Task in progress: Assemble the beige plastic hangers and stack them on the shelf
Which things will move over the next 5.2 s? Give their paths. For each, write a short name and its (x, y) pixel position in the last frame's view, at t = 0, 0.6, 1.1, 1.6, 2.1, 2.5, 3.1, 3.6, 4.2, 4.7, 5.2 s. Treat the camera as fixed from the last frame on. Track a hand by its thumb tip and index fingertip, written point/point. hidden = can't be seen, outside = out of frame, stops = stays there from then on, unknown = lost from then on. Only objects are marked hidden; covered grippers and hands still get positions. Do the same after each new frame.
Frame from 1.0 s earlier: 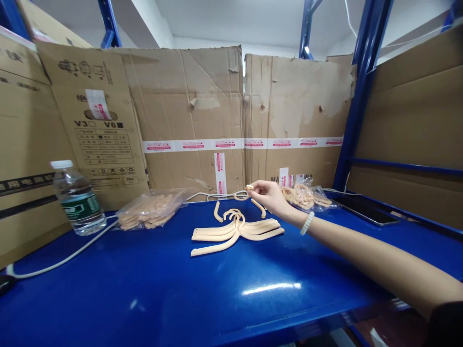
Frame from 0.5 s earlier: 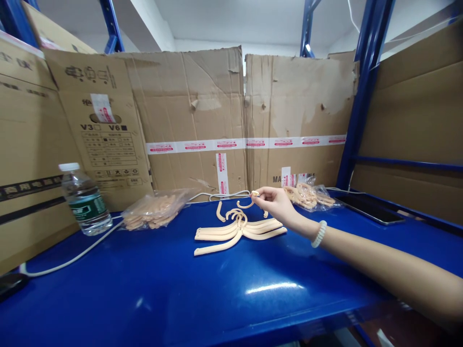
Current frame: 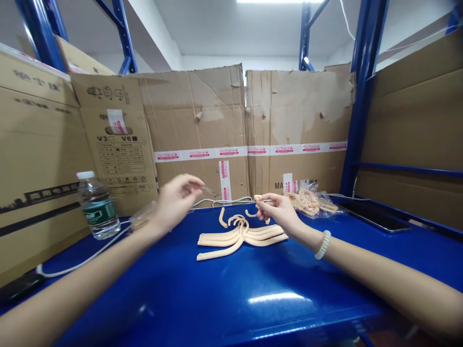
beige plastic hanger hook: (252, 211) (247, 209) (252, 201) (256, 207) (245, 222) (245, 224) (248, 224) (246, 216) (237, 225) (232, 222) (221, 234)
beige plastic hanger arm: (221, 219) (223, 215) (225, 217) (213, 209) (212, 248) (213, 256) (214, 249) (212, 233) (214, 235) (211, 234) (205, 234)
beige plastic hanger arm: (268, 220) (268, 220) (268, 220) (268, 220) (268, 220) (268, 220) (268, 220) (268, 220) (260, 211) (258, 205) (247, 202)
right hand: (254, 201)/(256, 204) (256, 204)/(253, 209) (250, 217)/(257, 209) (248, 226)/(248, 224) (242, 238)/(242, 239) (241, 239)/(242, 240) (239, 244)/(246, 240) (243, 231)/(248, 231) (270, 217)/(262, 221) (265, 196)/(263, 196) (248, 224)/(247, 214)

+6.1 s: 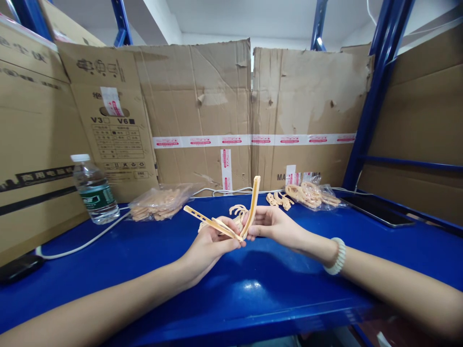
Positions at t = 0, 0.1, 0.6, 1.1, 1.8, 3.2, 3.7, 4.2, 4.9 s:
beige plastic hanger hook: (224, 227) (225, 225) (226, 219) (229, 215) (241, 198) (240, 213) (241, 212) (235, 200) (234, 202)
beige plastic hanger arm: (210, 222) (212, 221) (215, 218) (216, 216) (217, 217) (220, 224) (227, 226) (220, 208) (218, 207)
beige plastic hanger arm: (253, 206) (255, 206) (257, 207) (255, 209) (258, 219) (260, 220) (261, 221) (250, 208) (253, 208)
stack of beige plastic hangers: (239, 215) (239, 215) (239, 215) (239, 215) (239, 215) (242, 230) (244, 229) (236, 210) (234, 211)
left hand: (245, 242)/(238, 232) (245, 242)/(237, 234) (245, 244)/(238, 232) (243, 240)/(240, 229) (206, 212)/(204, 210) (212, 211)/(211, 213) (230, 244)/(227, 246) (211, 221)/(220, 219) (233, 246)/(240, 251)
right hand: (246, 234)/(243, 225) (246, 234)/(244, 225) (246, 239)/(245, 229) (241, 239)/(243, 229) (274, 218)/(273, 216) (280, 238)/(279, 234) (283, 238)/(281, 232) (264, 217)/(261, 214) (252, 233)/(248, 229)

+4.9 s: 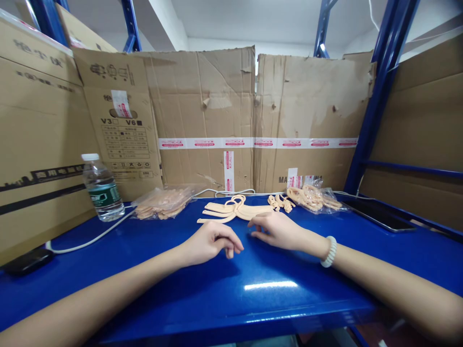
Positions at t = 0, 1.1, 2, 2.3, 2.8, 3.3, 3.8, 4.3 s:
left hand: (235, 246)/(242, 251) (237, 260)/(247, 248) (237, 259)/(248, 246) (233, 257)/(246, 242) (236, 251)/(241, 249) (226, 238)/(224, 248) (237, 229)/(224, 248) (230, 235)/(235, 231)
right hand: (254, 234)/(250, 229) (252, 244)/(250, 244) (254, 245)/(251, 244) (253, 245)/(250, 244) (254, 245)/(250, 245) (252, 244)/(249, 243) (253, 251)/(249, 245) (252, 252)/(250, 245)

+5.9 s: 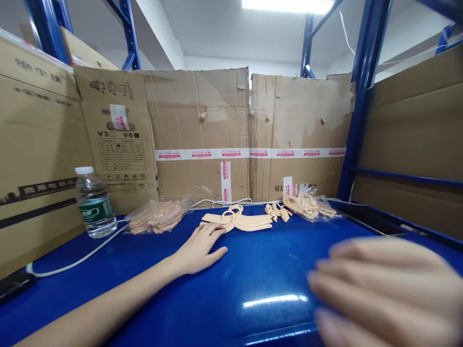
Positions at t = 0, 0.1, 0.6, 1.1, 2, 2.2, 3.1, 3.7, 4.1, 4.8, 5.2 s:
beige plastic hanger hook: (234, 211) (234, 211) (234, 211) (234, 211) (234, 203) (233, 202) (232, 212) (234, 213) (236, 211) (232, 199) (240, 227)
beige plastic hanger arm: (218, 219) (218, 219) (218, 219) (218, 219) (218, 229) (218, 228) (219, 230) (220, 232) (221, 232) (217, 225) (219, 249)
beige plastic hanger arm: (252, 219) (252, 219) (252, 219) (252, 219) (254, 228) (254, 228) (254, 226) (254, 227) (255, 228) (255, 211) (260, 250)
small beige hanger clip: hidden hidden hidden (272, 210) (270, 207) (268, 206) (279, 212) (278, 213) (278, 213) (283, 206) (291, 236)
left hand: (226, 249)/(228, 232) (225, 249)/(228, 231) (217, 238)/(221, 228) (214, 236)/(218, 235) (217, 232)/(217, 230) (216, 231)/(217, 229) (217, 232)/(219, 231) (217, 234)/(220, 231) (217, 235)/(221, 234) (219, 224)/(220, 225) (211, 244)/(211, 246)

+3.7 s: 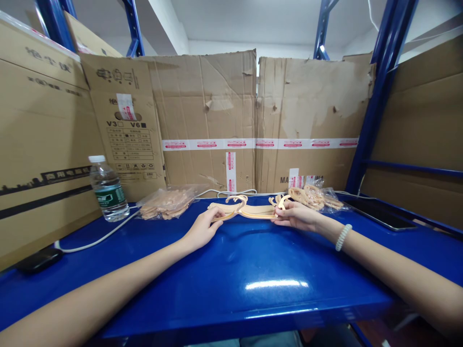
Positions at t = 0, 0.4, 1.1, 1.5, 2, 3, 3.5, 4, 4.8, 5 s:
beige plastic hanger hook: (238, 201) (240, 200) (236, 188) (244, 215) (240, 224) stops
beige plastic hanger arm: (224, 218) (225, 218) (221, 211) (224, 233) (220, 238) (220, 238) (220, 238) (220, 238) (225, 238) (225, 236)
beige plastic hanger arm: (258, 216) (259, 216) (259, 200) (263, 237) (263, 236) (263, 236) (263, 236) (263, 236) (259, 236) (258, 235)
small beige hanger clip: (282, 202) (282, 202) (287, 195) (294, 224) (297, 229) (297, 229) (297, 229) (297, 229) hidden hidden
left hand: (222, 221)/(225, 219) (222, 222)/(226, 221) (223, 212)/(225, 212) (216, 229)/(216, 232) (224, 236)/(228, 220) (215, 203)/(216, 206) (215, 205)/(216, 207) (215, 205)/(215, 207) (225, 237)/(225, 232) (224, 238)/(223, 235)
right hand: (274, 213)/(278, 211) (272, 217)/(277, 212) (287, 190)/(284, 192) (296, 223)/(290, 221) (273, 225)/(266, 213) unknown

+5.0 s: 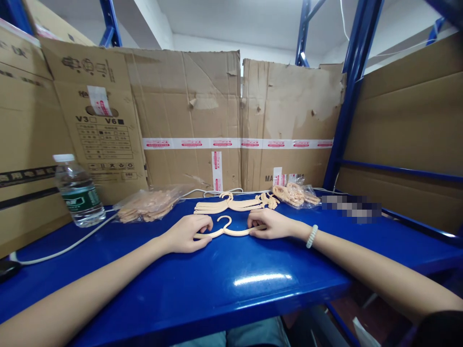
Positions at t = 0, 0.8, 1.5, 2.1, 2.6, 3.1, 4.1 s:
left hand: (209, 237)/(207, 235) (208, 231)/(206, 233) (207, 231)/(205, 233) (206, 231)/(206, 232) (206, 231)/(205, 232) (205, 231)/(206, 232) (195, 214)/(198, 211)
right hand: (252, 233)/(252, 230) (256, 229)/(253, 229) (257, 229)/(252, 229) (257, 228)/(252, 229) (257, 228)/(252, 229) (256, 229)/(251, 229) (262, 195)/(262, 201)

